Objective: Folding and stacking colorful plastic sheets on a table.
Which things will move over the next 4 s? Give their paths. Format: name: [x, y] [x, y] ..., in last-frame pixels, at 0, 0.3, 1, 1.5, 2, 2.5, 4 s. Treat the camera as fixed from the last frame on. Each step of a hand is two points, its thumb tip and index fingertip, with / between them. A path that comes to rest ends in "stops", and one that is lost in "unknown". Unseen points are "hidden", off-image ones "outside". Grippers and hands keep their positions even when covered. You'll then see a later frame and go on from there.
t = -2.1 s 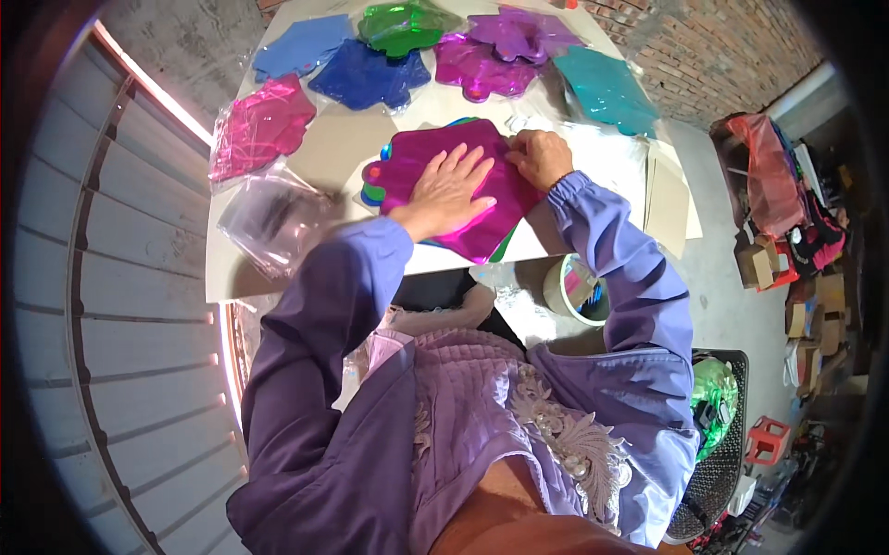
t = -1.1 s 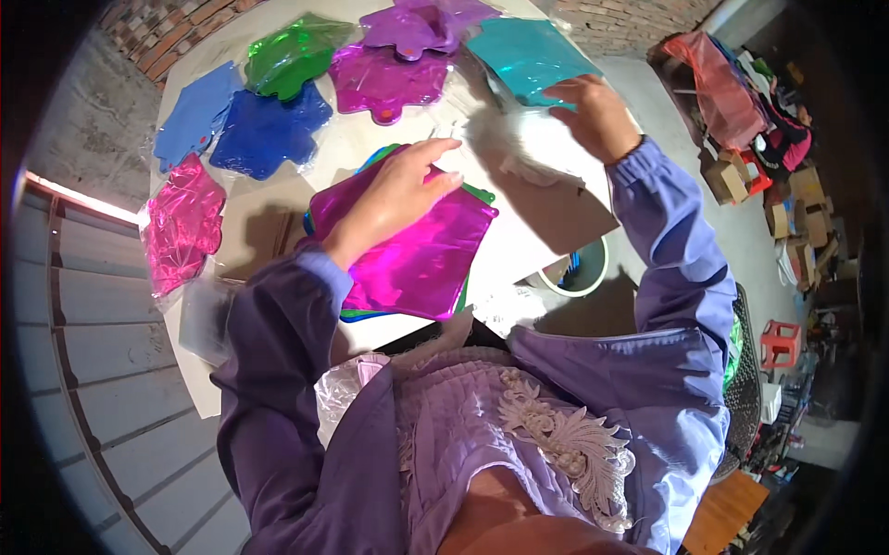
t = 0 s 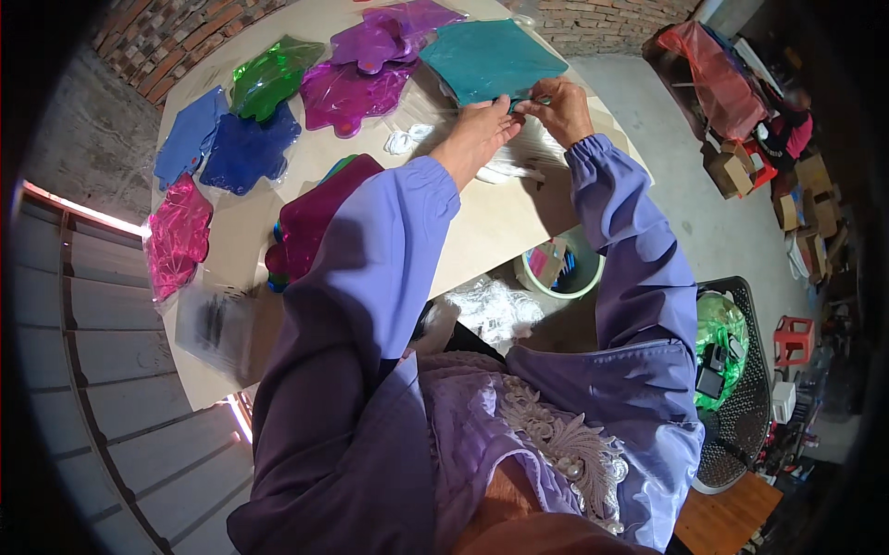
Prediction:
teal foil sheet: [492, 60] [492, 60] [485, 55] [494, 120] [462, 189] [411, 251] [354, 232]
left hand: [512, 99]/[511, 103] [511, 100]/[512, 102] [522, 118]/[507, 113] [511, 116]/[504, 84] [412, 210]/[445, 211] [356, 268]/[364, 243] unknown
right hand: [526, 105]/[532, 101] [521, 88]/[529, 93] [514, 91]/[521, 87] [496, 188]/[506, 179] [427, 262]/[411, 258] [487, 202]/[483, 200] [477, 138]/[476, 132]

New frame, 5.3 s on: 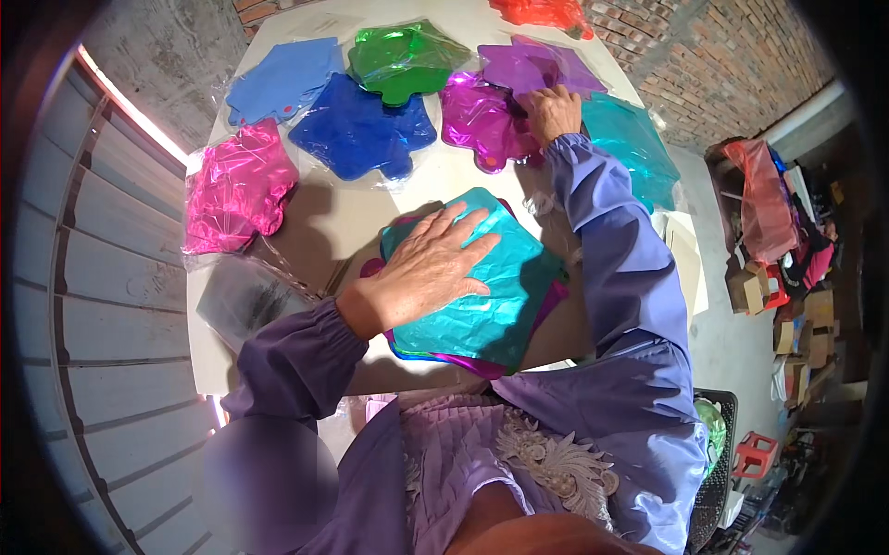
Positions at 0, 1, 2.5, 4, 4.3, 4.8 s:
light purple foil sheet: [539, 67] [525, 71] [520, 239] [484, 276] [485, 266] [477, 266]
left hand: [484, 292]/[491, 239] [533, 146]/[536, 117] [468, 229]/[475, 205] [399, 286]/[404, 230] [401, 276]/[406, 224] [399, 274]/[394, 231]
right hand: [530, 108]/[528, 97] [538, 89]/[540, 92] [589, 196]/[578, 187] [546, 243]/[556, 222] [556, 235]/[569, 209] [552, 258]/[560, 228]

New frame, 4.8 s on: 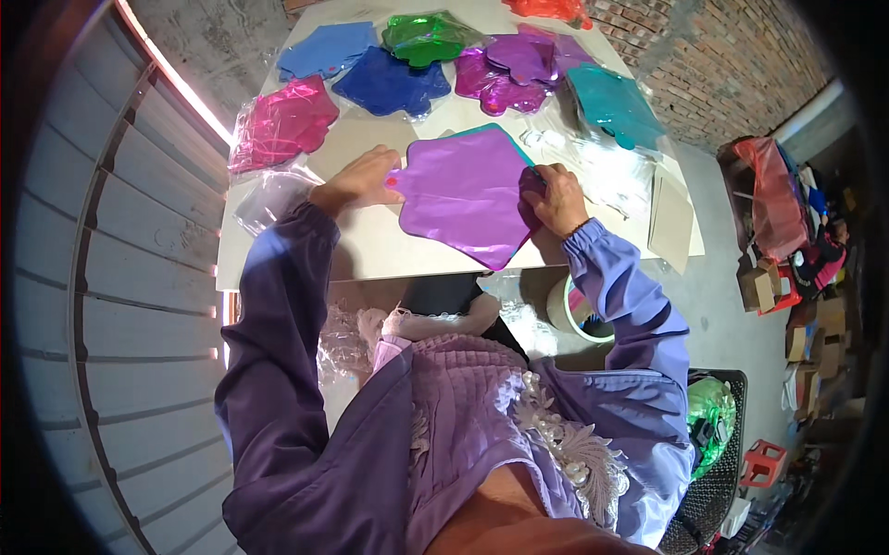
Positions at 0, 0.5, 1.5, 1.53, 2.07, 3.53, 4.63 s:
light purple foil sheet: [465, 194] [464, 194] [465, 190] [464, 190] [465, 177] [486, 194] [478, 200]
left hand: [401, 197]/[400, 165] [402, 193]/[396, 163] [433, 139]/[436, 110] [439, 134]/[444, 103] [443, 135]/[435, 127] [397, 145]/[392, 143] [458, 129]/[454, 119]
right hand: [532, 193]/[539, 169] [529, 193]/[537, 169] [496, 139]/[496, 89] [488, 131]/[482, 77] [477, 128]/[475, 118] [496, 127]/[494, 119] [470, 134]/[470, 129]

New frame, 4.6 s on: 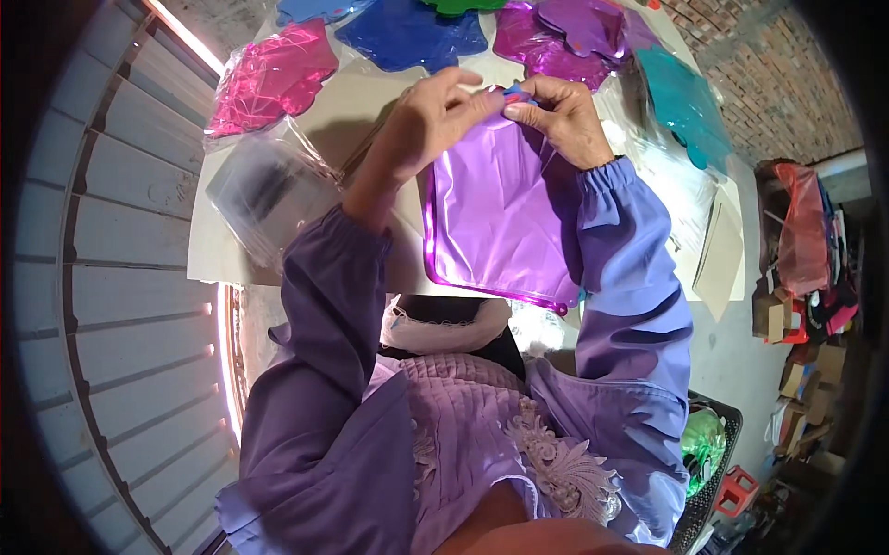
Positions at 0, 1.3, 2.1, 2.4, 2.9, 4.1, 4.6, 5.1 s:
stack of multicolored foil sheets: [503, 208] [503, 221] [482, 168] [495, 158] [494, 174] [498, 182] [499, 190] [498, 182]
light purple foil sheet: [504, 204] [503, 214] [478, 171] [491, 161] [495, 169] [498, 179] [501, 187] [498, 178]
left hand: [491, 106]/[486, 90] [492, 129]/[487, 121] [424, 107]/[417, 90] [406, 102]/[407, 89] [436, 107]/[435, 98] [463, 116]/[462, 97] stops
right hand: [506, 113]/[506, 105] [496, 111]/[501, 104] [576, 160]/[567, 111] [585, 164]/[583, 146] [577, 145]/[584, 141] [519, 105]/[516, 64] [525, 122]/[517, 85] [530, 103]/[528, 92]

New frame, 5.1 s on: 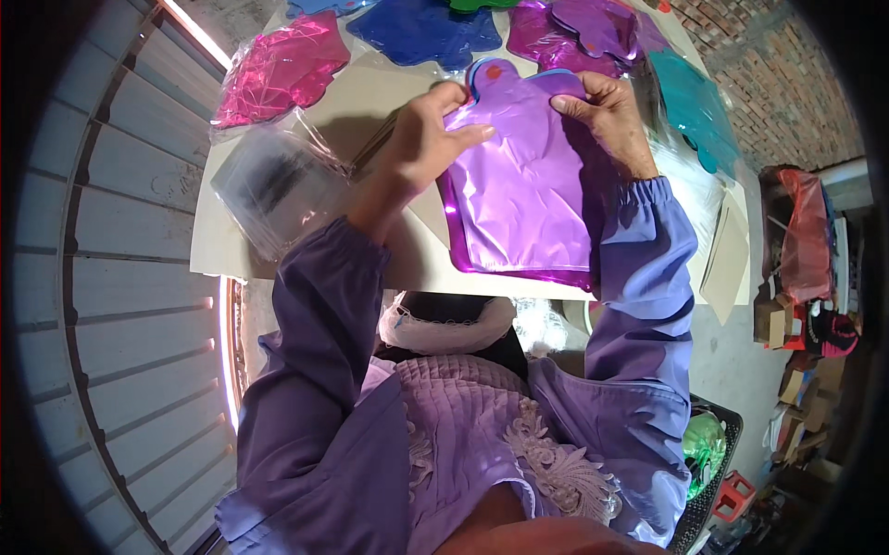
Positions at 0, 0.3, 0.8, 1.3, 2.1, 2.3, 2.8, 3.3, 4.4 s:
stack of multicolored foil sheets: [520, 180] [514, 176] [519, 189] [523, 203] [515, 207] stops
light purple foil sheet: [520, 176] [514, 171] [520, 185] [524, 198] [521, 205] stops
left hand: [489, 116]/[480, 95] [473, 115]/[462, 101] [491, 124]/[486, 110] [506, 120]/[504, 119] [483, 107]/[469, 135] [489, 106]/[474, 136] [486, 113]/[491, 126] stops
right hand: [553, 102]/[550, 90] [556, 100]/[554, 91] [545, 110]/[540, 97] [520, 103]/[514, 92] [522, 110]/[523, 109] [523, 100]/[525, 95] [522, 100]/[525, 89] [529, 99]/[528, 95] [521, 108]/[524, 88]

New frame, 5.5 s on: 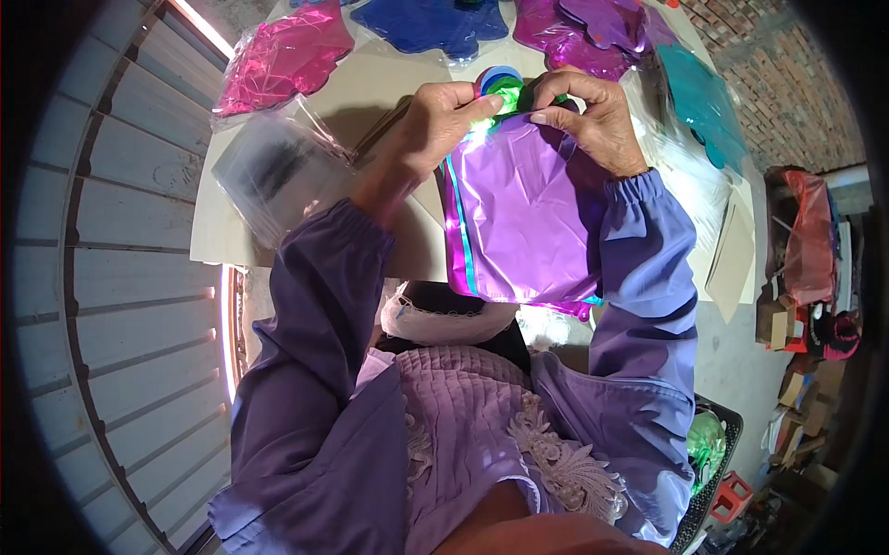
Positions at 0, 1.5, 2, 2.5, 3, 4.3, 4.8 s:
left hand: [499, 100]/[500, 115] [511, 116]/[511, 118] [504, 101]/[505, 121] [516, 124]/[506, 135] [512, 112]/[506, 124] [510, 115]/[496, 117] [495, 115]/[482, 109]
right hand: [534, 119]/[544, 108] [529, 106]/[529, 87] [539, 97]/[536, 84] [534, 97]/[528, 86] [530, 97]/[532, 92] [518, 91]/[530, 95] [526, 89]/[551, 104]

